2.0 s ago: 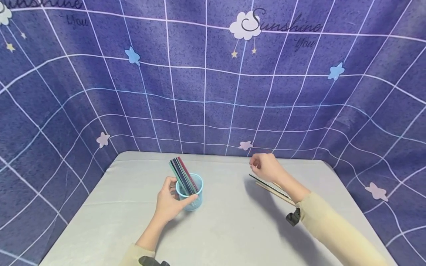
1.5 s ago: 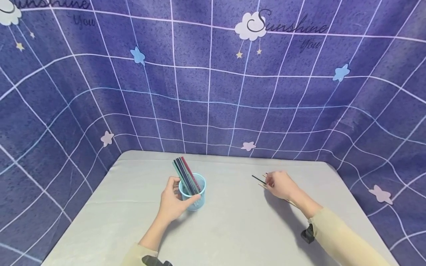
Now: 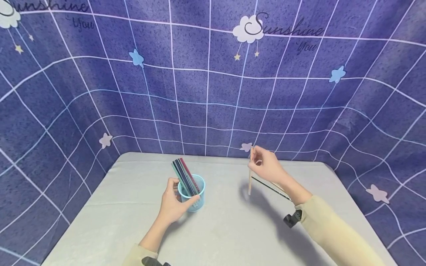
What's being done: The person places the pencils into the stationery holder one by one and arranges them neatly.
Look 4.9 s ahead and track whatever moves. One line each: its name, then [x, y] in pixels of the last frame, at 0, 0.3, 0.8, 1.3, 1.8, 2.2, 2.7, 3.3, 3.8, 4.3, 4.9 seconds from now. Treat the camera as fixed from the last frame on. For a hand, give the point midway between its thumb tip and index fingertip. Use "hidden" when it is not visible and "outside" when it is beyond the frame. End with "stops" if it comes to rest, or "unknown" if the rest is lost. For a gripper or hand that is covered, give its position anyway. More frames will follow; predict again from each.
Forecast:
yellow pencil: [250, 171] [238, 160] [215, 161] [199, 179] [196, 181] [189, 179] stops
right hand: [248, 162] [239, 153] [217, 154] [197, 170] [192, 175] [184, 174] [183, 173] [211, 160] [247, 161] [256, 174] [263, 187]

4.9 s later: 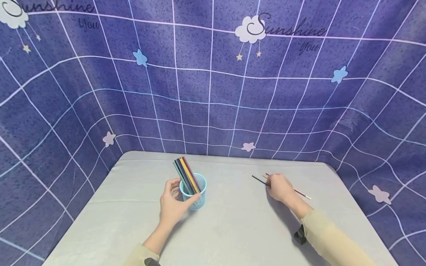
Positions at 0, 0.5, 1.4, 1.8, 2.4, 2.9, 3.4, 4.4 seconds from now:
dark green pencil: [272, 188] [269, 179] [236, 151] [220, 150] [199, 169] [193, 178] [191, 179] [187, 178]
right hand: [264, 186] [262, 177] [231, 151] [216, 151] [196, 168] [189, 178] [188, 180] [199, 166]

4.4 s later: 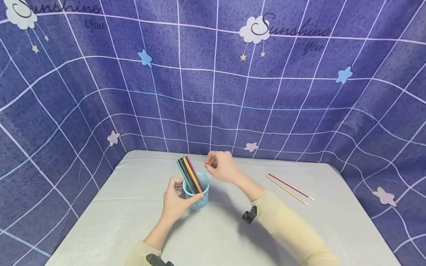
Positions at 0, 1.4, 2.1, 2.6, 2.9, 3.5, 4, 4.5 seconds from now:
yellow pencil: [287, 190] [287, 190] [284, 188] [286, 188] [286, 190] [273, 175] [246, 158] [224, 151]
right hand: [202, 165] [267, 172] [277, 188] [279, 188] [279, 189] [265, 172] [242, 158] [220, 152]

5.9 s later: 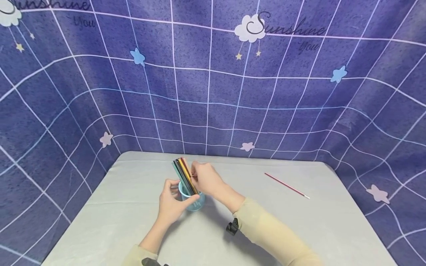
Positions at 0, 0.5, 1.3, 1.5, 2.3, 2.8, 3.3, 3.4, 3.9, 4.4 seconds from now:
red pencil: [287, 185] [287, 185] [287, 185] [287, 185] [287, 185] [284, 186] [282, 188] [282, 190] [278, 179] [265, 165]
right hand: [188, 176] [197, 170] [248, 157] [257, 158] [273, 169] [275, 178] [274, 184] [274, 184] [271, 171] [254, 156]

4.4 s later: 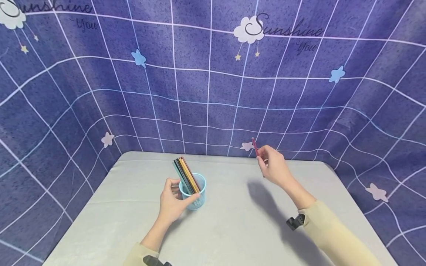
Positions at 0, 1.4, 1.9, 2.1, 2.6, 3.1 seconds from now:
red pencil: [259, 157] [199, 171] [193, 178] [191, 177] [189, 178] [188, 177]
right hand: [254, 156] [195, 170] [188, 178] [186, 178] [184, 181] [183, 181]

